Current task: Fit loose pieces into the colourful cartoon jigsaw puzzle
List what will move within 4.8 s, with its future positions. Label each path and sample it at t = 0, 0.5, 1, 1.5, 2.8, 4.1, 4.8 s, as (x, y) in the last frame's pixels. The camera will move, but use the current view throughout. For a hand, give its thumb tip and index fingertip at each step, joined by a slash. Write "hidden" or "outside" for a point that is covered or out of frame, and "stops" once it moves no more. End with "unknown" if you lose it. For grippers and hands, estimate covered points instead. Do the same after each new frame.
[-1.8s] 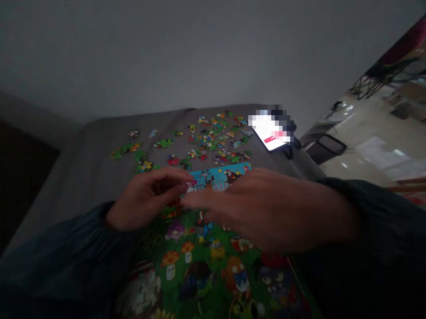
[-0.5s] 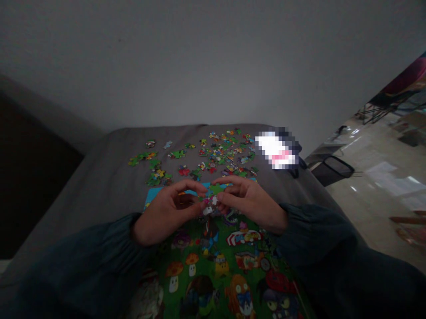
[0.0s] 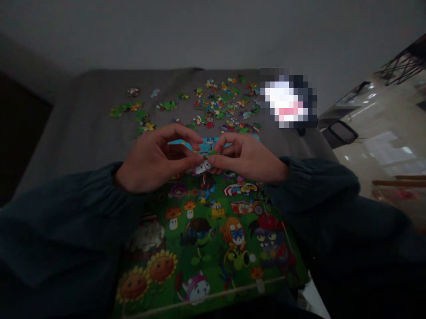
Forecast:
pink and white puzzle piece: (204, 166) (202, 203) (200, 247) (197, 300) hidden hidden hidden
red and white striped puzzle piece: (133, 91) (133, 91) (133, 91) (133, 91) (133, 91) (135, 98) (126, 72)
left hand: (204, 159)/(200, 143) (196, 281)/(222, 295) outside/(211, 291) outside/(206, 316) (132, 121)/(131, 109) (137, 98)/(137, 94) (125, 66)/(123, 60)
right hand: (205, 161)/(216, 158) (218, 152)/(222, 158) (222, 219)/(196, 185) (220, 241)/(189, 202) (226, 146)/(216, 137) (222, 152)/(212, 150) (225, 143)/(216, 140)

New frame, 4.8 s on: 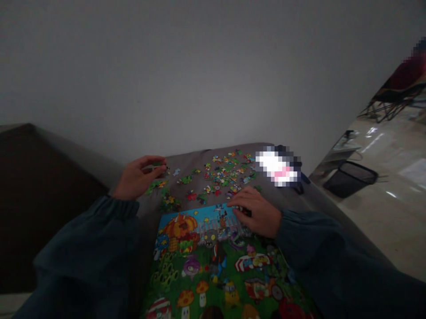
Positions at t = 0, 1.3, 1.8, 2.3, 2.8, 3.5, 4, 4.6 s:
left hand: (166, 168)/(165, 161) (202, 213)/(202, 208) (203, 220)/(205, 207) (204, 220)/(206, 208) (204, 223)/(206, 211) (206, 225)/(207, 212) (205, 225)/(207, 214) (206, 220)/(209, 211)
right hand: (235, 212)/(227, 210) outside outside outside outside outside outside (197, 264)/(199, 218)

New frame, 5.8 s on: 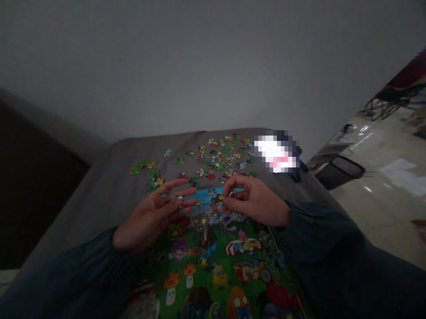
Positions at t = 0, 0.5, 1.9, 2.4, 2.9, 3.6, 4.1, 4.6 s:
red and white striped puzzle piece: (178, 201) hidden hidden (178, 209) (189, 206) (232, 244) stops
grey zombie face puzzle piece: (219, 202) (198, 225) (205, 222) (202, 222) stops
left hand: (187, 198)/(187, 180) (184, 194)/(189, 191) (199, 229)/(206, 226) (177, 204)/(191, 185) (197, 211)/(199, 213) (202, 221)/(203, 223) stops
right hand: (220, 203)/(222, 196) (202, 225)/(201, 220) (217, 234)/(206, 229) (214, 224)/(205, 221) (217, 205)/(208, 198) (235, 237)/(229, 241) (228, 242)/(222, 238) (234, 255)/(224, 243)

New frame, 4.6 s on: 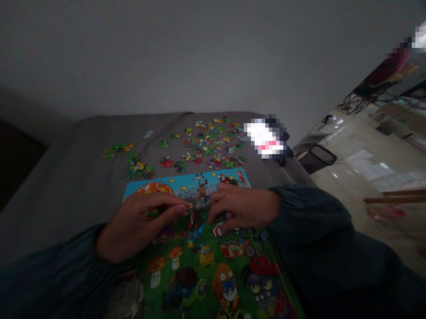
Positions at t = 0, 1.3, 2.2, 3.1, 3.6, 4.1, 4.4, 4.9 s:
left hand: (186, 207)/(190, 209) (188, 208)/(186, 211) (181, 203)/(181, 210) (171, 194)/(175, 207) (171, 196)/(175, 209) (173, 196)/(174, 211) (175, 196)/(176, 211) (178, 197)/(175, 213)
right hand: (220, 237)/(210, 226) (238, 238)/(228, 249) (247, 225)/(237, 220) (238, 160)/(237, 158) (224, 162)/(222, 153) (220, 159)/(219, 155) stops

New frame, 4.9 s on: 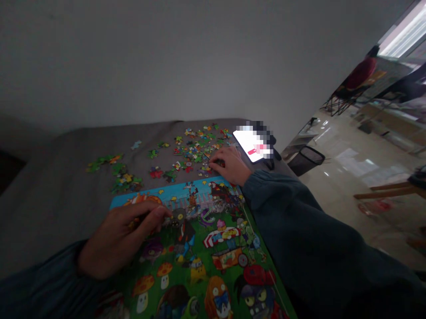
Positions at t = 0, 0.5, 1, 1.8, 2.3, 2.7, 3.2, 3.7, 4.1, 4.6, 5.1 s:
dark green puzzle piece: hidden hidden (188, 147) (189, 199) (175, 241) (173, 241) (170, 238) (173, 243) stops
left hand: (164, 208)/(163, 224) (163, 208)/(165, 220) (153, 202)/(167, 202) (112, 194)/(131, 200) unknown
right hand: (210, 162)/(210, 163) (206, 158)/(203, 155) (191, 158)/(188, 147) (198, 203)/(185, 200) (188, 235)/(175, 240) (185, 238)/(173, 240) (184, 239)/(174, 239) (183, 268)/(177, 245) (187, 256)/(182, 250) (182, 250)/(181, 244) (186, 244)/(174, 254)

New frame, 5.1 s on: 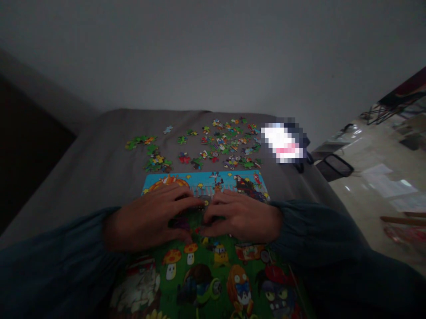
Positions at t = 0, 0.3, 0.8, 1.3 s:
left hand: (189, 239)/(204, 207) (189, 237)/(204, 207) (179, 169)/(182, 163) (183, 165)/(177, 151)
right hand: (212, 230)/(200, 237) (210, 237)/(203, 238) (229, 195)/(215, 195) (240, 167)/(228, 164)

